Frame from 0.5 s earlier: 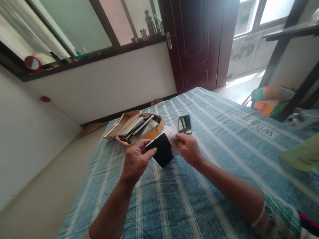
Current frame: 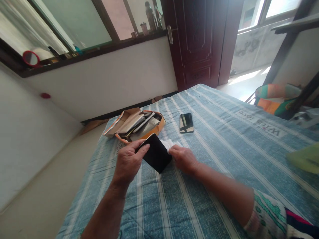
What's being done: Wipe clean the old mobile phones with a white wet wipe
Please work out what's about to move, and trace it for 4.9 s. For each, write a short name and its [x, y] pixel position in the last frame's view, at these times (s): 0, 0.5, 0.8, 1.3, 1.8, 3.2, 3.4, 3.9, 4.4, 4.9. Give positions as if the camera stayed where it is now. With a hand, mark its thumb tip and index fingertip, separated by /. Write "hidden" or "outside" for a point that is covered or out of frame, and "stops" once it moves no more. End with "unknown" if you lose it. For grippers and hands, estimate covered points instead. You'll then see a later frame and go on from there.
black-screen smartphone with white back: [156, 153] [158, 150] [158, 156] [166, 154] [166, 153] [174, 163] [175, 170] [171, 175] [174, 169] [176, 165]
white wet wipe: [168, 145] [176, 140] [174, 140] [175, 136] [175, 135] [176, 150] [178, 157] [175, 158] [178, 149] [182, 144]
left hand: [150, 145]/[150, 141] [146, 150]/[143, 146] [149, 162]/[146, 156] [160, 164]/[157, 164] [157, 160]/[157, 156] [161, 172]/[164, 175] [165, 179]/[167, 179] [165, 181]/[166, 175] [167, 181]/[163, 158] [166, 180]/[165, 170]
right hand: [175, 156]/[170, 159] [181, 144]/[175, 143] [180, 144]/[174, 143] [185, 138]/[179, 139] [185, 138]/[178, 140] [189, 152]/[183, 158] [189, 161]/[184, 167] [178, 169]/[175, 175] [182, 157]/[180, 162] [191, 148]/[186, 148]

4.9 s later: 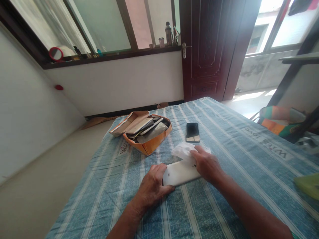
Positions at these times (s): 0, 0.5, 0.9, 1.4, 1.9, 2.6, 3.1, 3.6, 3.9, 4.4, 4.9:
black-screen smartphone with white back: [181, 173] [180, 174] [173, 179] [176, 173] [169, 174] [166, 166] [179, 157] [182, 154] [179, 151] [177, 155] [179, 159]
white wet wipe: [188, 152] [189, 155] [179, 162] [183, 154] [175, 159] [177, 152] [192, 142] [195, 142] [203, 137] [198, 137] [186, 138]
left hand: [170, 186]/[169, 176] [170, 186]/[169, 178] [169, 185]/[170, 175] [168, 182]/[169, 173] [168, 177]/[168, 171] [164, 165]/[161, 173] [168, 160]/[168, 160] [182, 150]/[182, 153] [178, 148]/[178, 147] [174, 155]/[172, 150] [175, 159]/[174, 154]
right hand: [197, 158]/[192, 156] [194, 163]/[191, 164] [180, 175]/[178, 172] [189, 163]/[185, 165] [179, 170]/[177, 168] [183, 157]/[180, 160] [199, 149]/[195, 153] [201, 147]/[196, 140] [207, 141]/[206, 131] [203, 141]/[197, 134] [197, 149]/[188, 144]

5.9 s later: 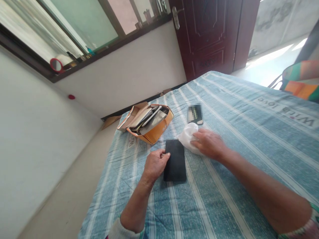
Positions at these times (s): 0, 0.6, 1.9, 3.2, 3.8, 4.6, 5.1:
black-screen smartphone with white back: [174, 160] [176, 158] [173, 157] [167, 166] [167, 170] [166, 170] [170, 157]
white wet wipe: [189, 137] [192, 134] [175, 157] [187, 143] [178, 151] [178, 149] [177, 152]
left hand: [170, 154]/[171, 157] [185, 170]/[173, 148] [176, 178]/[161, 153] [178, 179]/[161, 152] [177, 179]/[160, 152] [177, 177]/[158, 152] [176, 173]/[158, 150]
right hand: [193, 141]/[195, 141] [206, 135]/[199, 135] [173, 171]/[173, 176] [184, 153]/[180, 153] [178, 160]/[175, 161] [178, 157]/[176, 160] [177, 163]/[174, 164]

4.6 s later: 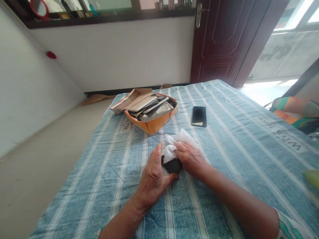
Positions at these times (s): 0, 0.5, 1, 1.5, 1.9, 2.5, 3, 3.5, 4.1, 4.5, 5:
black-screen smartphone with white back: [175, 162] [182, 149] [180, 149] [184, 142] stops
white wet wipe: [178, 145] [177, 148] [198, 131] [184, 146] [176, 158] [171, 163] [171, 155] [169, 147] [175, 156] [173, 160] [169, 168]
left hand: [172, 173]/[161, 143] [172, 168]/[162, 141] [173, 166]/[165, 141] [177, 167]/[171, 148] [168, 161]/[171, 156] [161, 154]/[160, 151] [147, 150]/[146, 150] [146, 153]/[129, 139] [174, 165]/[161, 147] [161, 157]/[164, 153] [162, 149]/[173, 152]
right hand: [178, 153]/[174, 155] [176, 158]/[171, 159] [201, 134]/[197, 132] [187, 146]/[185, 140] [180, 151]/[173, 153] [181, 168]/[179, 166] [185, 157]/[187, 159] [187, 151]/[191, 153] [183, 157]/[187, 158] [182, 153]/[181, 148] [180, 166]/[172, 150]

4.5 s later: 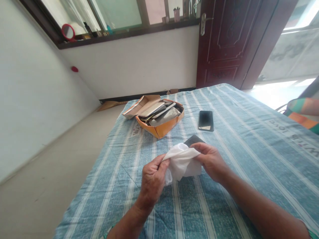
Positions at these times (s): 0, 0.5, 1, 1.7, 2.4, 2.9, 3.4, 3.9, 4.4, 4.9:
black-screen smartphone with white back: [192, 143] [192, 143] [192, 143] [192, 143] [192, 143] [185, 153] [187, 150] [186, 154] [188, 152] [188, 151]
white wet wipe: [181, 162] [178, 170] [182, 173] [186, 170] [193, 163] [201, 145] [193, 149] [202, 139] [206, 137] [196, 150]
left hand: [170, 159]/[172, 155] [171, 151]/[181, 155] [179, 162]/[174, 160] [184, 168]/[182, 164] [183, 170]/[181, 171] [175, 165]/[174, 158] [180, 169]/[175, 154] [181, 169]/[176, 154] [180, 169]/[173, 150] [180, 168]/[173, 150]
right hand: [190, 156]/[188, 151] [189, 168]/[180, 152] [184, 166]/[186, 166] [185, 162]/[189, 158] [192, 151]/[191, 149] [194, 155]/[188, 155] [186, 162]/[177, 160] [195, 150]/[186, 148] [200, 147]/[191, 146] [191, 167]/[183, 166]

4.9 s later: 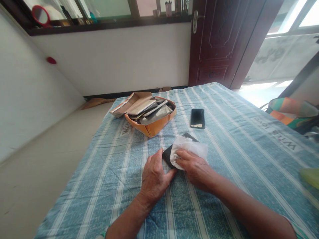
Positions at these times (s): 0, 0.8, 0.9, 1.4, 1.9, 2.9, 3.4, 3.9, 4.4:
white wet wipe: [188, 149] [193, 141] [200, 139] [197, 143] [189, 145] [195, 152] [194, 150] [193, 148] [198, 143]
left hand: [172, 168]/[164, 150] [172, 168]/[167, 155] [172, 168]/[167, 155] [172, 168]/[166, 154] [173, 168]/[166, 153] [174, 168]/[167, 156] [172, 168]/[166, 152] [173, 169]/[166, 149] [174, 168]/[169, 149]
right hand: [183, 166]/[174, 165] [192, 143]/[187, 147] [195, 141]/[190, 145] [191, 146]/[190, 149] [176, 150]/[176, 153] [195, 156]/[193, 159] [200, 152]/[193, 151] [190, 150]/[186, 150] [202, 146]/[194, 145]

